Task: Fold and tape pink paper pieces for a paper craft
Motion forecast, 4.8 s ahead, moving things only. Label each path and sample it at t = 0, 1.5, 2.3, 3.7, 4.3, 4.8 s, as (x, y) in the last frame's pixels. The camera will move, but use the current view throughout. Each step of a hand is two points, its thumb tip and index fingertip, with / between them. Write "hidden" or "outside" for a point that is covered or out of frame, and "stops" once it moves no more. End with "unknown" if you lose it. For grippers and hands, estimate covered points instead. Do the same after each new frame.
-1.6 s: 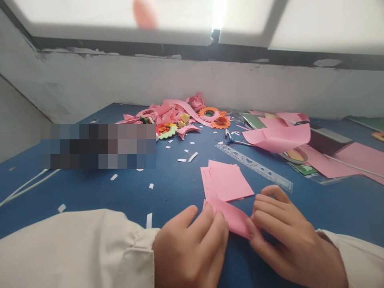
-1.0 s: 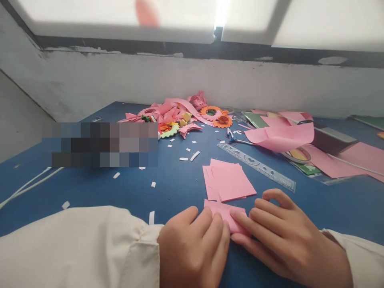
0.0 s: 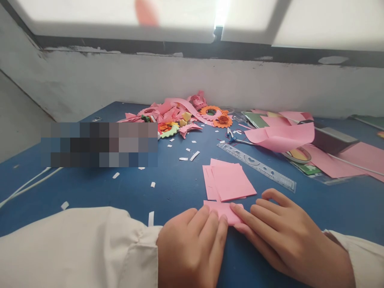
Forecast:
left hand: (221, 235)/(227, 222) (226, 248)/(229, 232) (226, 248)/(227, 234) (224, 244)/(228, 231) (219, 241)/(219, 243) (224, 245)/(224, 240)
right hand: (243, 223)/(233, 212) (242, 227)/(235, 213) (241, 226)/(234, 212) (241, 238)/(234, 222) (244, 264)/(238, 238) (239, 260)/(233, 242)

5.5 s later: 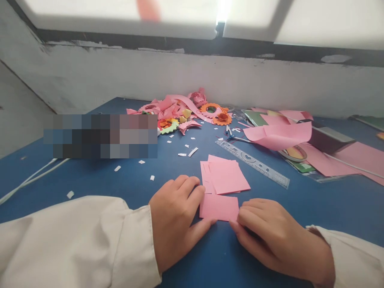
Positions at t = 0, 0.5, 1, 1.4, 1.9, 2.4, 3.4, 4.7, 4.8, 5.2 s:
pink paper square: (220, 208) (224, 207) (235, 232) (233, 223) (227, 231) (231, 223) (224, 216) (223, 205) stops
left hand: (213, 212)/(206, 194) (205, 204)/(210, 209) (204, 211)/(210, 227) (205, 207)/(211, 222) (210, 225)/(213, 237) (217, 230)/(231, 229) (221, 231)/(226, 237) (213, 225)/(222, 218) (215, 226)/(222, 219) (219, 230)/(224, 221)
right hand: (238, 222)/(250, 239) (242, 223)/(255, 230) (241, 240)/(235, 255) (259, 252)/(238, 239) (247, 248)/(234, 241) (239, 219)/(248, 234) (235, 230)/(234, 221) (235, 218)/(232, 208) (235, 218)/(232, 208) (235, 223)/(231, 208)

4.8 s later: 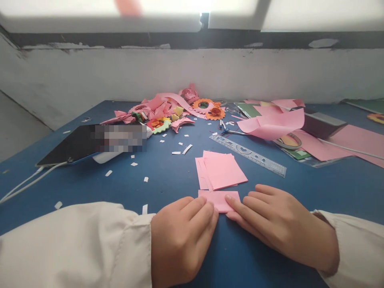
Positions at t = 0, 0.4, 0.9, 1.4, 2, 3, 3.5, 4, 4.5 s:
pink paper square: (219, 202) (219, 202) (219, 203) (227, 204) (217, 186) (218, 169) (219, 161) (222, 170) (220, 173)
left hand: (211, 224)/(219, 216) (217, 227)/(221, 217) (210, 215)/(201, 229) (210, 212)/(214, 201) (202, 197)/(209, 191) (203, 156)/(211, 178) (210, 163)/(213, 161) (216, 164)/(219, 163) (212, 164)/(219, 169)
right hand: (233, 213)/(229, 203) (233, 218)/(227, 203) (235, 231)/(239, 222) (232, 209)/(228, 189) (224, 185)/(226, 191) (230, 180)/(221, 179) (238, 154)/(231, 142) (228, 159)/(218, 162) (223, 168)/(228, 185)

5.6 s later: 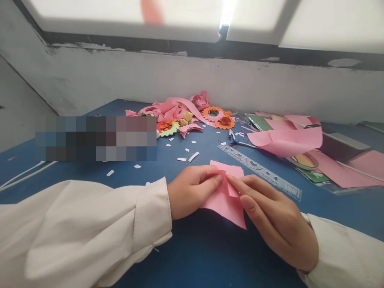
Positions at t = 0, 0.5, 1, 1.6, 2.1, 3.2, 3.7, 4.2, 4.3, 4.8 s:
pink paper square: (224, 198) (225, 205) (222, 201) (233, 195) (230, 198) (227, 208) (232, 196) (227, 200) stops
left hand: (223, 177)/(229, 184) (225, 179)/(224, 195) (209, 179)/(204, 189) (232, 218)/(226, 205) (218, 208)/(223, 205) (224, 232)/(217, 233) (212, 180)/(211, 187) (216, 184)/(203, 199) (212, 186)/(200, 201) (212, 187)/(202, 199)
right hand: (245, 201)/(224, 177) (234, 190)/(249, 214) (234, 191)/(231, 190) (241, 182)/(240, 184) (233, 194)/(231, 192) (233, 204)/(226, 197) (253, 192)/(235, 179) (236, 185)/(245, 198) (234, 185)/(242, 194) (240, 187)/(236, 188)

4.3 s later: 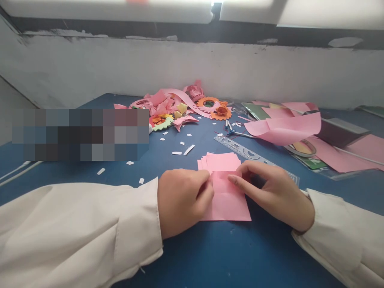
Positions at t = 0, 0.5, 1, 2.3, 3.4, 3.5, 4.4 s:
pink paper square: (224, 197) (223, 195) (222, 200) (220, 201) (219, 203) stops
left hand: (209, 180)/(197, 195) (208, 181)/(199, 193) (206, 183)/(197, 196) (212, 200)/(215, 188) (209, 229)/(220, 221) (210, 228)/(220, 223) (224, 231)/(221, 225)
right hand: (232, 177)/(239, 185) (237, 179)/(233, 180) (230, 192)/(225, 188) (230, 202)/(218, 188) (232, 199)/(224, 195) (234, 193)/(225, 189) (231, 195)/(223, 191)

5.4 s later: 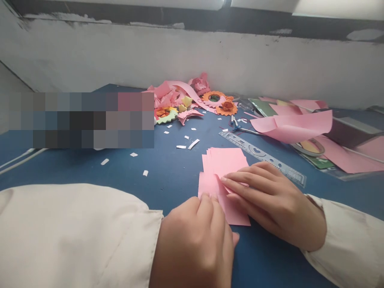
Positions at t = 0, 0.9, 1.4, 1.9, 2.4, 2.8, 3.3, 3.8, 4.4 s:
left hand: (229, 228)/(223, 222) (230, 227)/(225, 219) (230, 228)/(224, 222) (225, 225)/(221, 223) (225, 228)/(224, 221) (227, 230)/(222, 228) (228, 227)/(219, 231) (220, 196)/(205, 211) (211, 179)/(207, 186)
right hand: (238, 194)/(223, 185) (235, 195)/(224, 189) (233, 198)/(223, 192) (238, 201)/(218, 192) (238, 197)/(221, 187) (240, 198)/(218, 188) (237, 195)/(218, 181) (242, 193)/(251, 210) (232, 190)/(231, 187)

